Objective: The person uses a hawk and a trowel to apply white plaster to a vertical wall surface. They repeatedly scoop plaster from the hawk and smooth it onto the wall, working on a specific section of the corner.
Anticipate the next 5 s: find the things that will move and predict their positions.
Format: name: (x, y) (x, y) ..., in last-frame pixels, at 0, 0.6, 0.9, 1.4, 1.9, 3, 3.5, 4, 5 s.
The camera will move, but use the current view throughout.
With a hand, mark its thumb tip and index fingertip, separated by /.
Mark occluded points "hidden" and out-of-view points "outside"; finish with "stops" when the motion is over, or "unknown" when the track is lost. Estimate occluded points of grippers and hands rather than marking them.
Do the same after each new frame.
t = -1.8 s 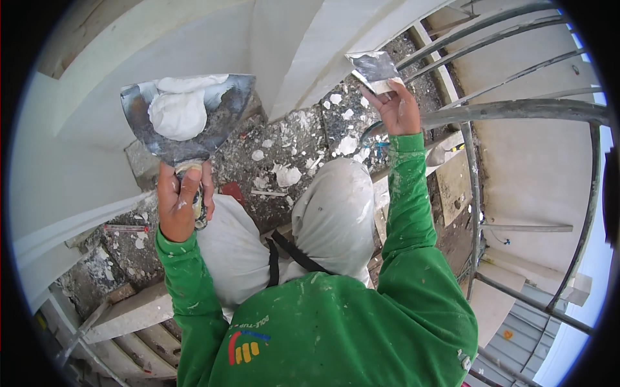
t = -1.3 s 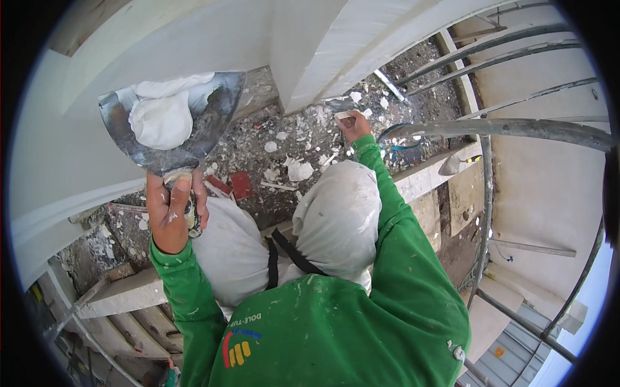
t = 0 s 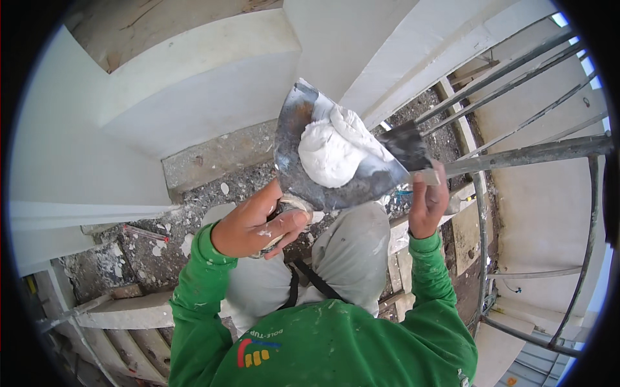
wide putty knife with black and yellow handle: (325, 169) (239, 133) (246, 169) (217, 188) (215, 188) (245, 171) (223, 183) (217, 186) (322, 200)
small rectangular scraper with wooden grip: (409, 152) (384, 149) (372, 156) (343, 165) (338, 160) (405, 109) (349, 165) (346, 149) (410, 178)
left hand: (302, 216)/(313, 184) (264, 191)/(256, 162) (255, 204)/(251, 188) (234, 222)/(223, 204) (233, 221)/(223, 207) (254, 204)/(249, 187) (236, 217)/(227, 198) (232, 220)/(224, 205) (282, 224)/(305, 197)
right hand: (411, 181)/(416, 161) (399, 164)/(392, 152) (381, 161)/(378, 157) (350, 166)/(349, 166) (345, 160)/(345, 158) (421, 114)/(414, 109) (354, 166)/(352, 162) (352, 149)/(349, 144) (390, 202)/(395, 183)

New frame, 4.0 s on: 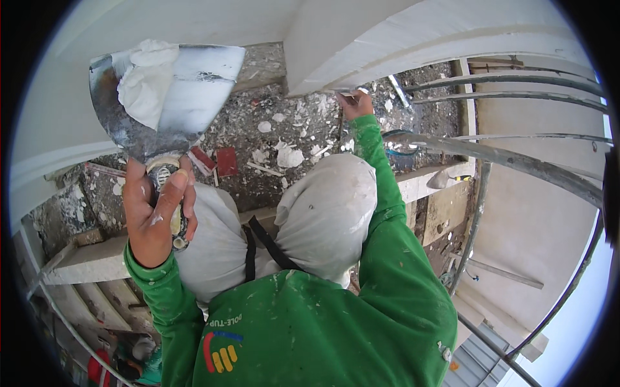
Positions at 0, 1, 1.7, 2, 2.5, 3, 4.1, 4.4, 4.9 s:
wide putty knife with black and yellow handle: (162, 120) (323, 160) (171, 92) (138, 120) (154, 109) (194, 87) (276, 166) (276, 146) (254, 42)
small rectangular scraper with wooden grip: (344, 92) (453, 160) (343, 114) (335, 100) (348, 88) (428, 65) (387, 209) (521, 185) (383, 136)
left hand: (179, 174)/(171, 148) (253, 193)/(295, 149) (181, 146)/(177, 113) (154, 170)/(151, 144) (165, 163)/(161, 131) (199, 140)/(205, 104) (224, 151)/(275, 140) (228, 189)/(267, 193) (272, 159)/(272, 112)
right hand: (351, 92)/(349, 87) (416, 182)/(436, 162) (353, 115)/(351, 113) (342, 101)/(338, 98) (360, 87)/(355, 82) (453, 70)/(442, 62) (420, 199)/(399, 170) (497, 224)/(510, 200) (383, 177)/(386, 161)

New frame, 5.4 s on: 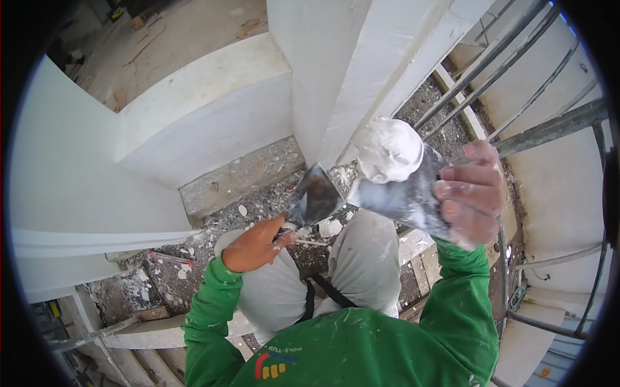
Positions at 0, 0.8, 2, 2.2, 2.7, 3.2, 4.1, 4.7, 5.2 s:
wide putty knife with black and yellow handle: (312, 200) (294, 237) (347, 244) (317, 193) (203, 158) (224, 210) (221, 218) (229, 213) (219, 231)
small rectangular scraper with wooden grip: (407, 189) (366, 219) (381, 225) (427, 175) (410, 150) (354, 171) (363, 142) (366, 172) (350, 162)
left hand: (295, 238)/(291, 232) (260, 260)/(281, 238) (302, 256)/(325, 263) (307, 249)/(311, 228) (237, 204)/(233, 196) (242, 243)/(241, 245) (241, 252)/(238, 249) (247, 245)/(244, 238) (242, 262)/(239, 258)
right hand: (414, 205)/(424, 191) (360, 232)/(360, 212) (383, 230)/(381, 205) (424, 201)/(419, 175) (407, 172)/(404, 160) (360, 174)/(361, 172) (372, 137)/(370, 136) (375, 173)/(375, 171) (358, 161)/(356, 158)

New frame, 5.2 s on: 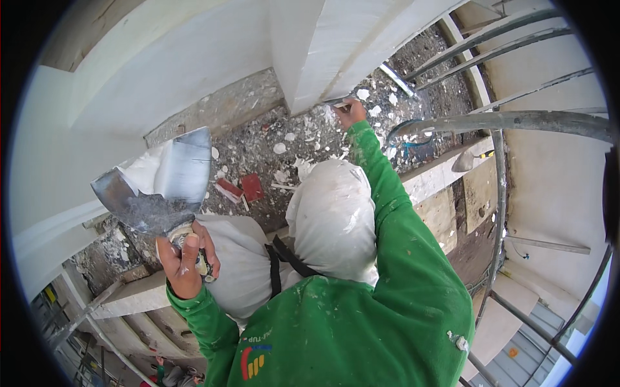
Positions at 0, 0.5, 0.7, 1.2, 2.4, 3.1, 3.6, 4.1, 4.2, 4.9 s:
wide putty knife with black and yellow handle: (163, 193) (191, 167) (216, 170) (190, 171) (156, 167) (244, 175) (171, 153) (155, 187) (154, 188) (179, 163)
small rectangular scraper with wooden grip: (338, 101) (386, 54) (433, 58) (409, 96) (355, 86) (446, 100) (395, 101) (337, 109) (336, 107) (370, 69)
left hand: (191, 233)/(190, 226) (209, 210)/(208, 190) (215, 221)/(225, 185) (179, 228)/(190, 181) (172, 207)/(172, 189) (219, 222)/(241, 183) (176, 210)/(176, 171) (174, 230)/(169, 213) (174, 232)/(168, 217) (187, 212)/(189, 191)
right hand: (348, 100)/(345, 96) (404, 53)/(397, 48) (441, 78)/(438, 70) (406, 116)/(402, 106) (369, 84)/(364, 79) (439, 152)/(439, 137) (398, 112)/(396, 110) (347, 110)/(344, 106) (346, 108)/(342, 104) (390, 66)/(384, 63)

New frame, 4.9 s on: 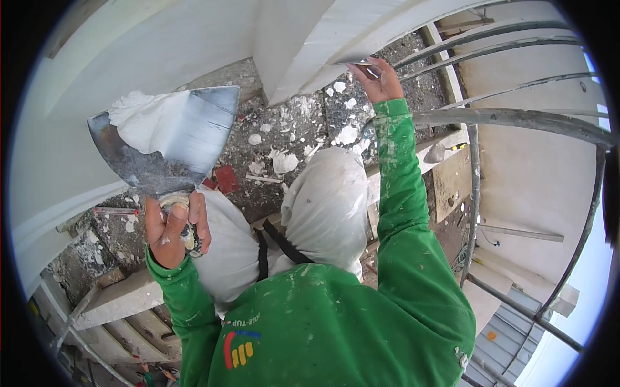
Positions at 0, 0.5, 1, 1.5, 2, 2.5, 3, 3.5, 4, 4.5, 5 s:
wide putty knife with black and yellow handle: (167, 152) (229, 166) (163, 130) (258, 165) (298, 182) (269, 131) (245, 145) (166, 162) (178, 156) (344, 186) (300, 89)
small rectangular scraper with wooden grip: (354, 62) (441, 80) (382, 127) (395, 196) (366, 148) (395, 157) (451, 146) (392, 53) (421, 65) (397, 132) (385, 126)
left hand: (176, 205)/(177, 182) (208, 220)/(228, 173) (193, 199)/(188, 160) (222, 166)/(251, 144) (258, 226)/(294, 192) (300, 181)/(298, 153) (208, 151)/(245, 115) (180, 182)/(168, 164) (192, 177)/(183, 162) (305, 232)/(286, 215) (315, 167)/(299, 159)
right hand: (374, 60)/(367, 57) (432, 125)/(435, 113) (391, 136)/(386, 131) (426, 180)/(399, 156) (380, 178)/(382, 142) (399, 190)/(413, 186) (455, 155)/(467, 158) (402, 57)/(405, 52) (432, 72)/(434, 75) (389, 117)/(380, 90) (399, 153)/(401, 152)

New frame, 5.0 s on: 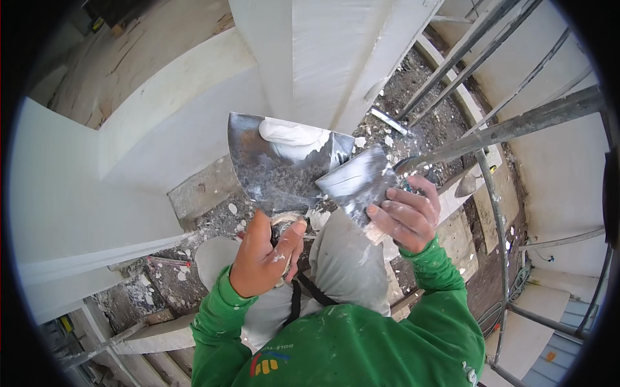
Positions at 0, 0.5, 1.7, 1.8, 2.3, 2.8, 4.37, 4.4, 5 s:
wide putty knife with black and yellow handle: (286, 172) (223, 188) (347, 237) (342, 225) (334, 222) (331, 220) (301, 250) (308, 256) (288, 231)
small rectangular scraper with wooden grip: (360, 186) (401, 132) (372, 191) (379, 188) (370, 184) hidden (334, 219) (330, 222) (338, 223)
left hand: (302, 229)/(294, 223) (236, 226)/(227, 207) (315, 270)/(305, 251) (308, 270)/(301, 252) (293, 271)/(298, 255) (293, 263)/(288, 252) (269, 276)/(276, 262) (272, 285)/(283, 272) (270, 227)/(277, 214)
right hand: (381, 206)/(373, 207) (402, 133)/(405, 130) (375, 169)/(368, 139) (360, 185)/(358, 153) (350, 160)/(332, 183) (343, 195)/(331, 176) (350, 220)/(358, 181) (331, 217)/(340, 182) (359, 205)/(342, 204)

